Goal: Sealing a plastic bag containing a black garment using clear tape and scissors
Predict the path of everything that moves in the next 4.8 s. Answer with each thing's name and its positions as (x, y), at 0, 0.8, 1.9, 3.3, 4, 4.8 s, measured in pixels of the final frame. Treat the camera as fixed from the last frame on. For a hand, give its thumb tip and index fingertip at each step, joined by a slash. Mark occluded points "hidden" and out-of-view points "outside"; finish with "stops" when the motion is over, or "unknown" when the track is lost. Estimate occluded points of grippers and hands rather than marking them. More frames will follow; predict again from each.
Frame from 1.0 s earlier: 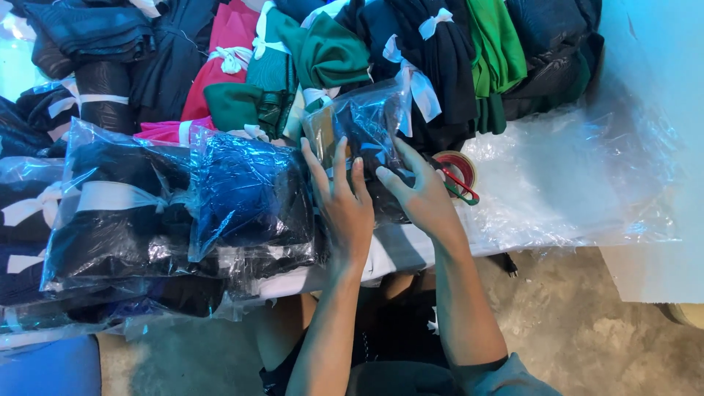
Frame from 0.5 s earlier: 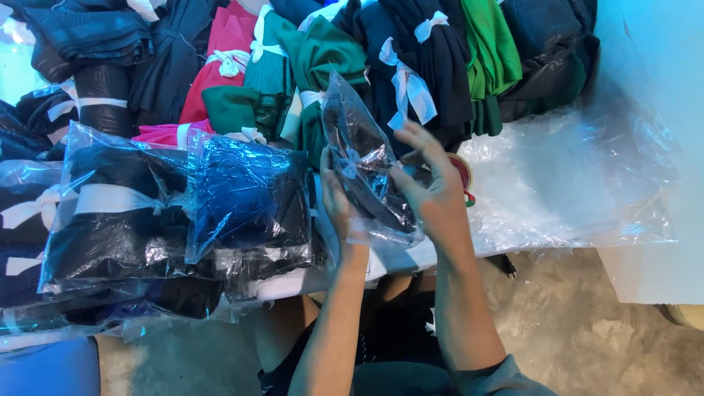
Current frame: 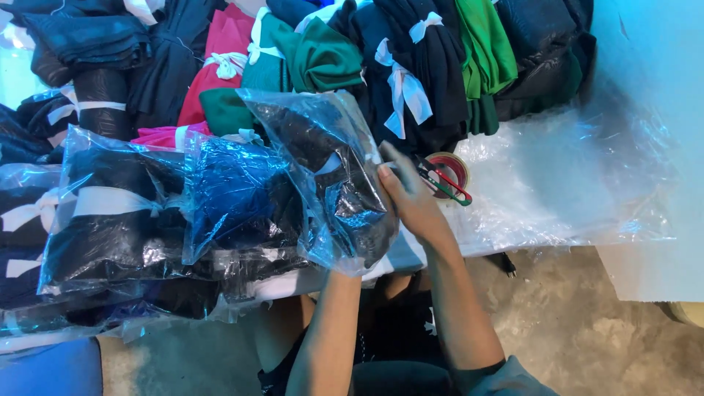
clear bag of black and tan garments: (332, 181) (370, 197) (277, 136) (154, 109) (147, 106) (152, 101)
left hand: (328, 167)/(332, 146) (340, 173)/(333, 162) (235, 107)/(213, 109) (124, 90)/(97, 93) (148, 98)/(139, 72) (247, 110)/(226, 75)
right hand: (378, 166)/(381, 139) (391, 207)/(406, 170) (291, 76)/(302, 70) (148, 72)/(190, 85) (137, 92)/(139, 65) (221, 85)/(215, 67)

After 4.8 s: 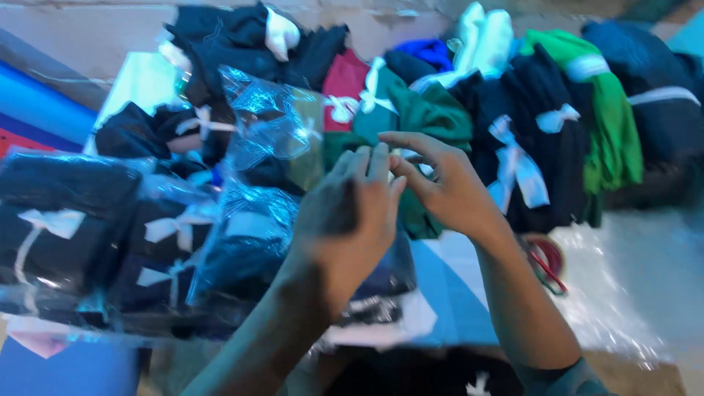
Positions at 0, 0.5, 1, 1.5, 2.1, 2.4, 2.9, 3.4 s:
empty clear plastic bag: (632, 291) (632, 291) (632, 291) (632, 291) (643, 279) (644, 276) (675, 229) (467, 170)
left hand: (403, 184)/(386, 146) (471, 291)/(478, 252) (486, 280)/(487, 254) (619, 253)/(624, 234) (582, 256)/(589, 237) (594, 256)/(600, 248) (637, 224)/(631, 222) (455, 264)/(427, 210)
right hand: (390, 160)/(377, 136) (476, 256)/(468, 243) (506, 270)/(496, 250) (638, 261)/(647, 243) (590, 276)/(620, 251) (605, 274)/(635, 250) (660, 259)/(698, 234) (513, 235)/(532, 208)

